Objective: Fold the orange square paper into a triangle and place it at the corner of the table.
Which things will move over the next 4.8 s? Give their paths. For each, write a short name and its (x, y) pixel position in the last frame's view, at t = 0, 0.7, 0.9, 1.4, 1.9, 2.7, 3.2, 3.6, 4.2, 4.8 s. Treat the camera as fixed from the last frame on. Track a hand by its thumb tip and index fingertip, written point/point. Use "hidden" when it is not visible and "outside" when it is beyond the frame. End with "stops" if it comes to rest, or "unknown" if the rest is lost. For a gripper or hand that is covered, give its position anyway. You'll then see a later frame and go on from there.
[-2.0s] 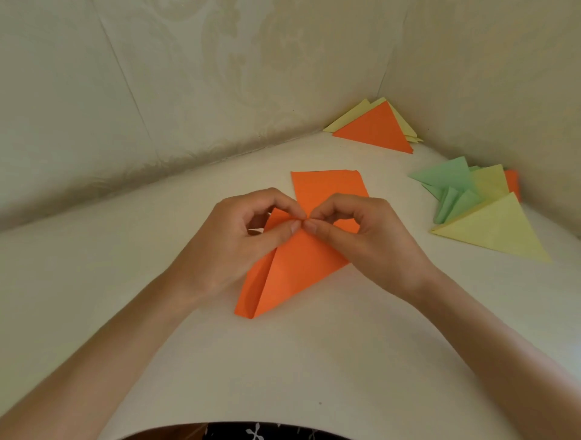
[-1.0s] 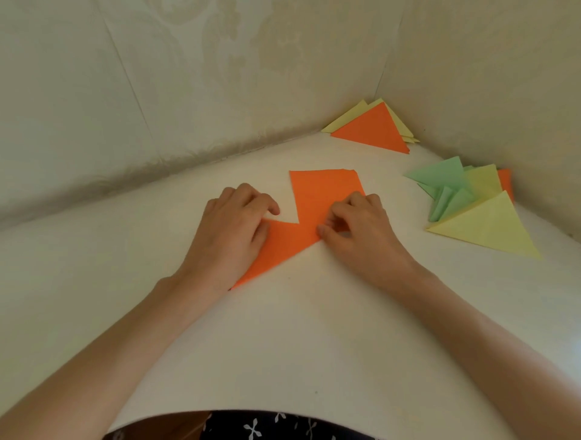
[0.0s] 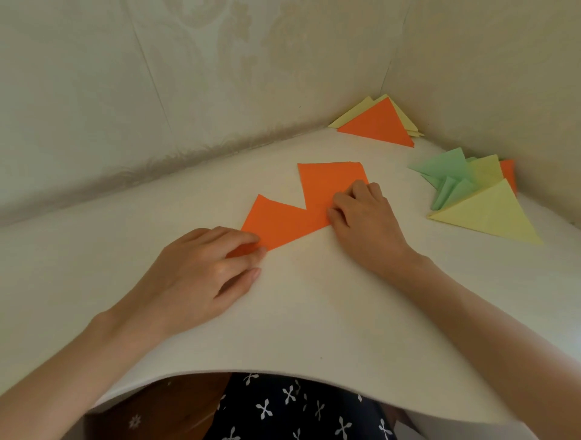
orange paper with a narrow folded edge: (277, 223) (306, 178) (337, 155) (307, 179) (288, 253) (303, 275) stops
left hand: (255, 266)/(261, 258) (268, 210)/(243, 210) (288, 177)/(283, 198) (286, 173)/(296, 178) (300, 194)/(305, 213) (295, 235)/(295, 235) (295, 231)/(293, 233) (293, 230)/(295, 231) (293, 230)/(292, 232) (289, 234)/(294, 228)
right hand: (331, 203)/(339, 209) (366, 173)/(360, 194) (386, 157)/(376, 176) (387, 159)/(366, 183) (322, 208)/(320, 211) (317, 224)/(316, 224) (312, 217)/(313, 219) (310, 222)/(307, 225) (314, 212)/(317, 219) (311, 216)/(313, 221)

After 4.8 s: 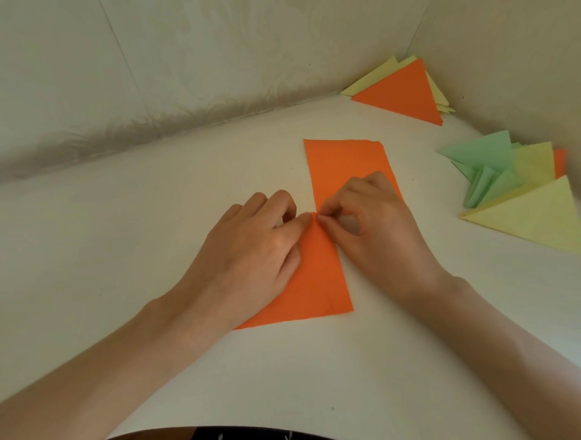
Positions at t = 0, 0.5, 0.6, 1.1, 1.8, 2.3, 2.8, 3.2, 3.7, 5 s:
orange paper with a narrow folded edge: (311, 284) (312, 287) (312, 287) (312, 287) (309, 286) (308, 287) (308, 287) (309, 286) (307, 281) (343, 279)
left hand: (295, 236)/(299, 225) (303, 229)/(290, 235) (304, 229)/(291, 236) (303, 230)/(292, 234) (301, 229)/(294, 231) (301, 229)/(294, 230) (298, 234)/(303, 232) (298, 238)/(304, 232) (291, 233)/(292, 232) (273, 241)/(288, 245)
right hand: (322, 211)/(324, 217) (321, 214)/(320, 215) (318, 214)/(317, 217) (315, 220)/(309, 219) (326, 224)/(313, 214) (327, 225)/(318, 214) (330, 226)/(312, 211) (343, 224)/(331, 223) (344, 200)/(349, 226) (352, 232)/(317, 235)

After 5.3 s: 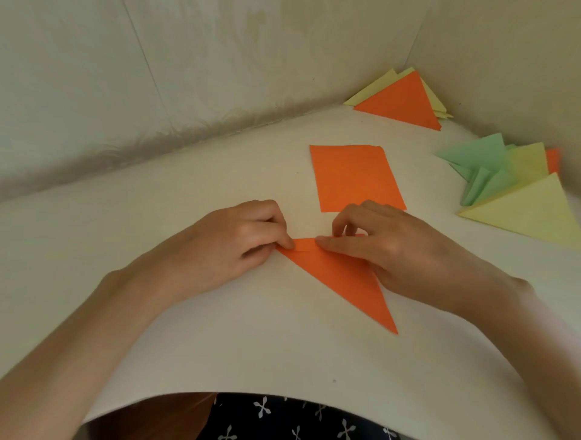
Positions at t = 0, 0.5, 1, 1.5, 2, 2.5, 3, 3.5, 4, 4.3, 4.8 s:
orange paper with a narrow folded edge: (345, 275) (332, 273) (346, 272) (307, 256) (330, 277) (333, 250) (315, 263) (326, 221) (336, 265) (335, 265) (325, 250)
left hand: (276, 240)/(290, 247) (270, 266)/(281, 253) (264, 280)/(272, 253) (235, 250)/(244, 238) (255, 247)/(265, 235) (294, 208)/(300, 194) (299, 190)/(295, 175) (317, 215)/(306, 162) (278, 162)/(288, 173) (295, 225)/(299, 211) (280, 205)/(288, 200)
right hand: (362, 239)/(320, 239) (361, 245)/(314, 224) (383, 239)/(359, 211) (325, 261)/(325, 241) (322, 249)/(319, 242) (334, 205)/(334, 215) (325, 224)/(326, 233) (346, 199)/(345, 201) (337, 217)/(331, 219) (346, 201)/(341, 196) (346, 201)/(343, 194)

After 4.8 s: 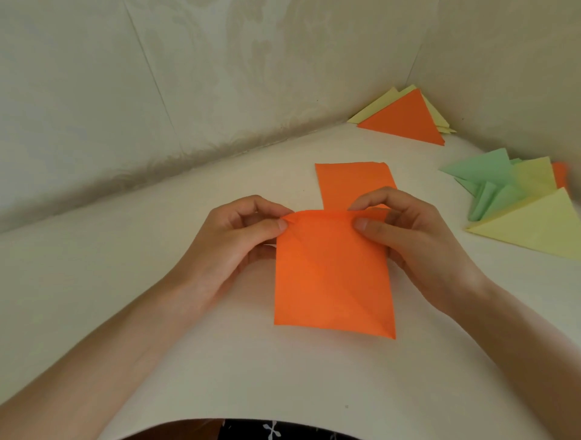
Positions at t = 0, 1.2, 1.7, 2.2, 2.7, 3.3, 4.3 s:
orange paper with a narrow folded edge: (333, 270) (339, 274) (344, 276) (346, 280) (343, 276) (344, 270) (347, 272)
left hand: (287, 226)/(295, 221) (287, 232)/(296, 235) (293, 236)/(298, 242) (294, 243)/(287, 252) (289, 229)/(293, 242) (284, 227)/(295, 223) (295, 234)/(289, 223)
right hand: (353, 221)/(349, 215) (354, 228)/(347, 220) (350, 233)/(343, 227) (348, 232)/(340, 227) (347, 233)/(341, 228) (348, 226)/(344, 216) (344, 231)/(346, 205)

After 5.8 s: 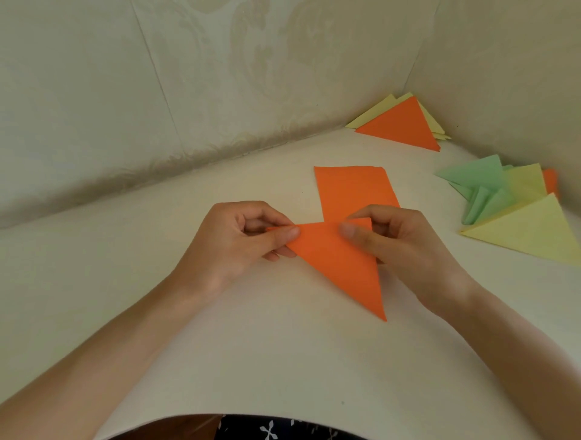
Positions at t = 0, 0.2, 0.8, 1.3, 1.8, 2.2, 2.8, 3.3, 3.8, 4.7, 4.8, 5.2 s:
orange paper with a narrow folded edge: (345, 258) (346, 249) (350, 241) (351, 248) (346, 266) (325, 225) (315, 240) (325, 244) (343, 228) (398, 123) (399, 122) (406, 131)
left hand: (298, 234)/(297, 230) (300, 236)/(304, 211) (291, 224)/(297, 212) (292, 236)/(293, 235) (292, 270)/(283, 277) (300, 228)/(296, 242) (264, 268)/(286, 263) (236, 275)/(269, 264) (313, 200)/(322, 183) (342, 190)/(342, 183) (341, 190)/(341, 181) (330, 234)/(318, 192)
right hand: (335, 221)/(337, 237) (348, 219)/(343, 230) (348, 209)/(353, 225) (351, 213)/(344, 223) (340, 231)/(334, 241) (351, 226)/(344, 208) (369, 271)/(328, 257) (347, 246)/(361, 239) (375, 231)/(382, 203) (417, 137)/(429, 125) (415, 133)/(433, 121) (351, 225)/(353, 181)

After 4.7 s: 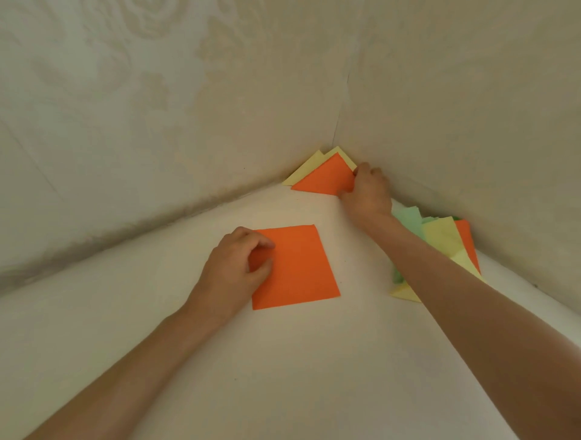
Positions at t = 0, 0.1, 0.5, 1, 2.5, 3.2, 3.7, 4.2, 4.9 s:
orange square paper: (292, 266) (292, 266) (278, 271) (237, 312) (261, 285) (245, 314) (244, 300) (248, 314) (255, 328)
left hand: (272, 258)/(274, 248) (272, 256)/(273, 246) (243, 331)/(244, 266) (217, 299)/(218, 300) (214, 290)/(209, 265) (221, 324)/(225, 289) (202, 310)/(218, 304) (208, 319)/(235, 290) (234, 326)/(238, 291)
right hand: (349, 189)/(358, 176) (346, 185)/(361, 173) (282, 297)/(284, 245) (276, 285)/(269, 311) (298, 275)/(289, 281) (280, 307)/(269, 298) (288, 294)/(266, 292) (267, 308)/(278, 320) (273, 305)/(291, 256)

